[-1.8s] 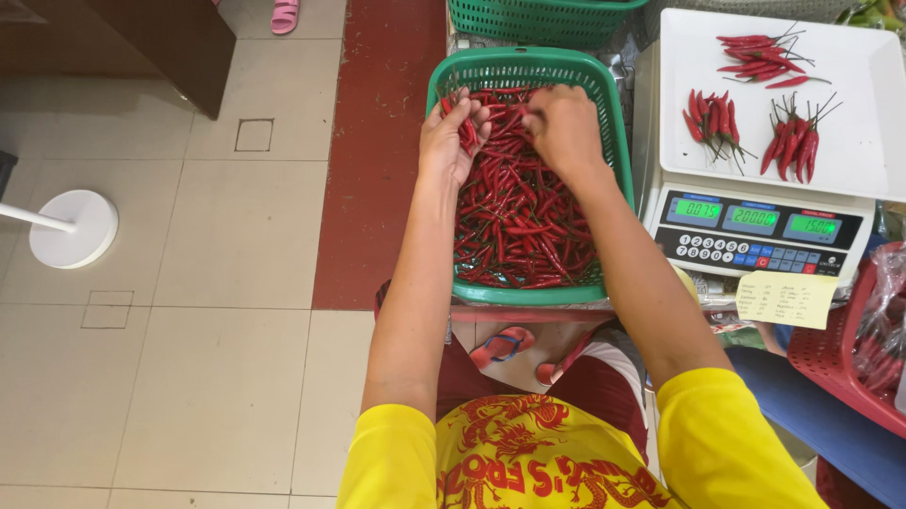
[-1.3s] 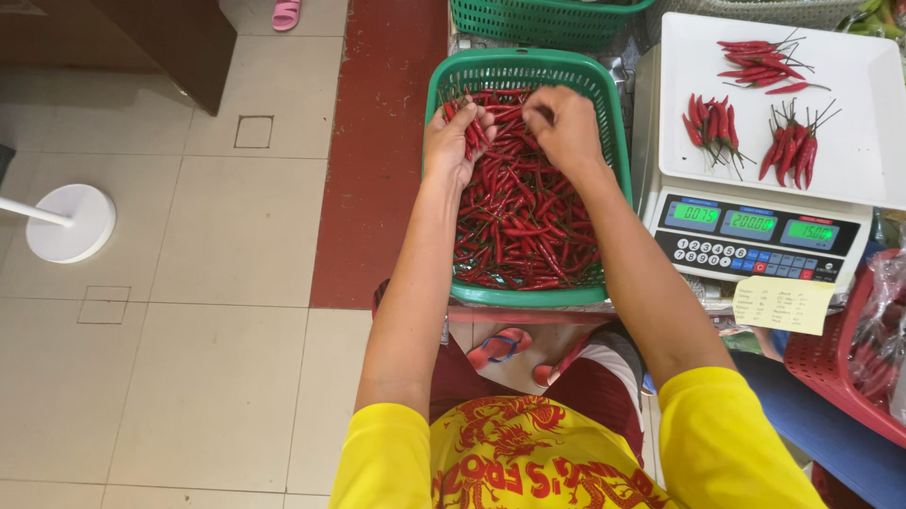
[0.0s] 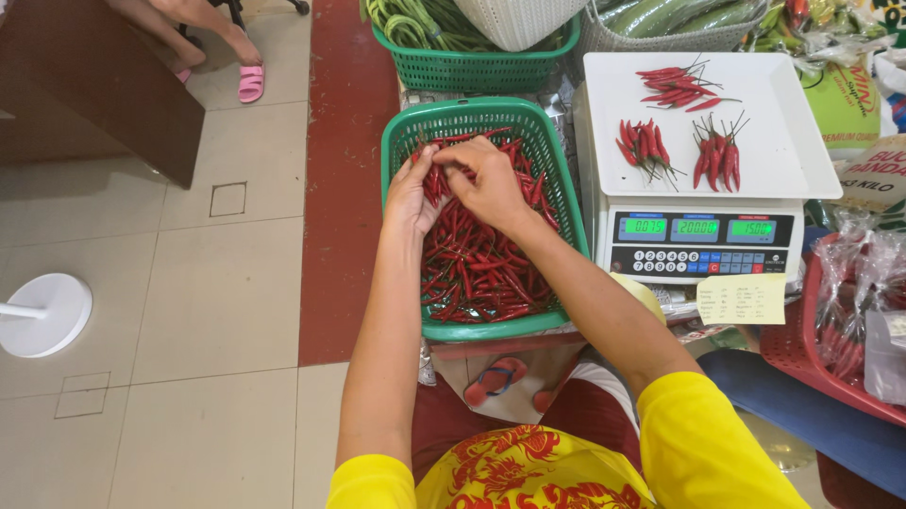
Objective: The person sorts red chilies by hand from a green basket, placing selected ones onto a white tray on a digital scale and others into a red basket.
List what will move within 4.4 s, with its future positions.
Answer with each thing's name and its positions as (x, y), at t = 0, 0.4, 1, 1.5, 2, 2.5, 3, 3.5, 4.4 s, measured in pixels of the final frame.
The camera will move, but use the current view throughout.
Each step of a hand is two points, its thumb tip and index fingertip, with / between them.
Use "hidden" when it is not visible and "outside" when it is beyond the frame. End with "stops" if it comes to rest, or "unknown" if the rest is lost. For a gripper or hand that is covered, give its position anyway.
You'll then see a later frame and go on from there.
bunch of red chilies: (432, 180) (430, 181) (430, 180) (427, 181) (455, 194) (453, 186) (428, 170) (428, 160) (430, 156)
left hand: (425, 150)/(432, 146) (432, 155)/(430, 150) (432, 156)/(428, 148) (429, 154)/(427, 149) (469, 179)/(470, 165) (466, 174)/(463, 155) (423, 151)/(414, 139) (439, 156)/(437, 138) (437, 157)/(445, 148)
right hand: (450, 168)/(440, 157) (483, 176)/(473, 153) (471, 175)/(471, 154) (486, 152)/(481, 148) (471, 165)/(481, 158) (471, 145)/(479, 135) (422, 187)/(443, 125) (433, 188)/(446, 124) (443, 180)/(447, 124)

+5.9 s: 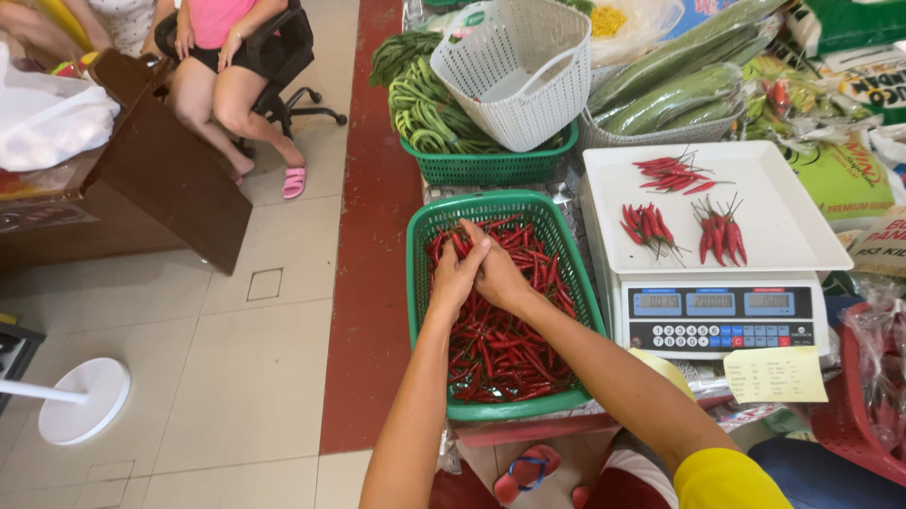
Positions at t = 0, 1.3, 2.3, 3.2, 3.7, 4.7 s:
bunch of red chilies: (462, 246) (558, 195) (761, 231) stops
left hand: (484, 243)/(465, 235) (452, 241)/(459, 239) (463, 248)/(463, 244) (457, 282)/(455, 271) (454, 260)/(444, 257) (439, 249)/(434, 246)
right hand: (467, 262)/(466, 218) (548, 217)/(560, 180) (770, 204)/(792, 181) (462, 261)/(460, 251) (451, 254)/(453, 258) (462, 238)/(466, 243)

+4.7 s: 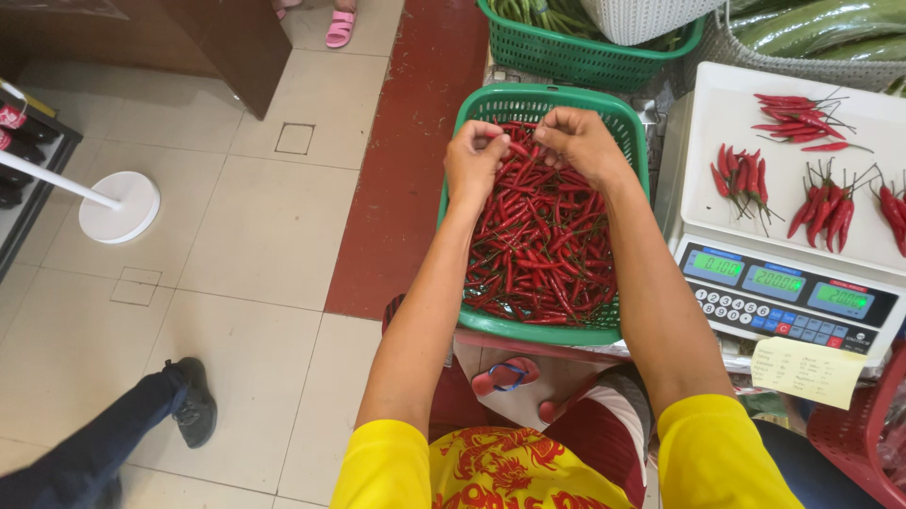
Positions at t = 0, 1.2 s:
left hand: (507, 139)/(502, 134) (531, 146)/(536, 147)

